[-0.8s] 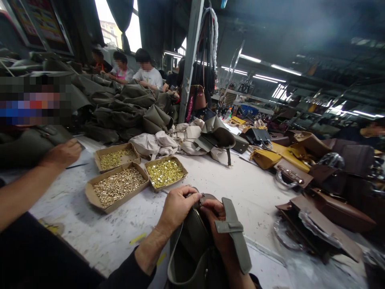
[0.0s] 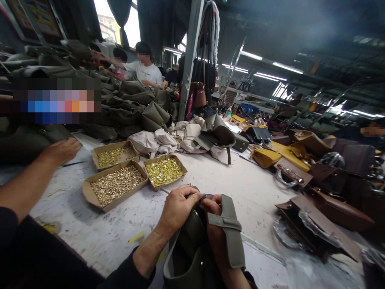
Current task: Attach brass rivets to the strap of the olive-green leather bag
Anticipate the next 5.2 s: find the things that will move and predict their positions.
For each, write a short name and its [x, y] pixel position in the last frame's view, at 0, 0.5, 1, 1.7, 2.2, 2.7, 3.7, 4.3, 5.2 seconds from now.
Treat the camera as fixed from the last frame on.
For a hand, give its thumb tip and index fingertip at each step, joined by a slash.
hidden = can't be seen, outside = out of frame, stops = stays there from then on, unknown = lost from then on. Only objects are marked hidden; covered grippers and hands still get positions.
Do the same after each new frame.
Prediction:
olive-green leather bag with strap: [194, 250] [193, 252] [192, 250] [193, 249] [193, 252] [200, 249] [196, 258] [196, 259] [192, 257]
left hand: [200, 195]/[201, 200] [200, 195]/[202, 200] [200, 196]/[201, 202] [201, 196]/[202, 202] [202, 199]/[204, 206] [195, 204]/[193, 195] [187, 205]/[181, 203] [186, 205]/[181, 201] [183, 202]/[180, 202]

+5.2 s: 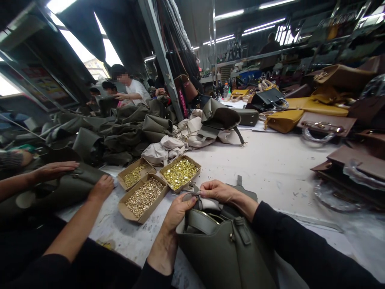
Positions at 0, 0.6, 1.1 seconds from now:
olive-green leather bag with strap: [224, 246] [221, 241] [218, 230]
left hand: [199, 197]/[200, 197] [199, 201]/[198, 198] [192, 207]/[196, 201]
right hand: [200, 195]/[206, 197] [198, 194]/[202, 195] [196, 204]/[195, 202]

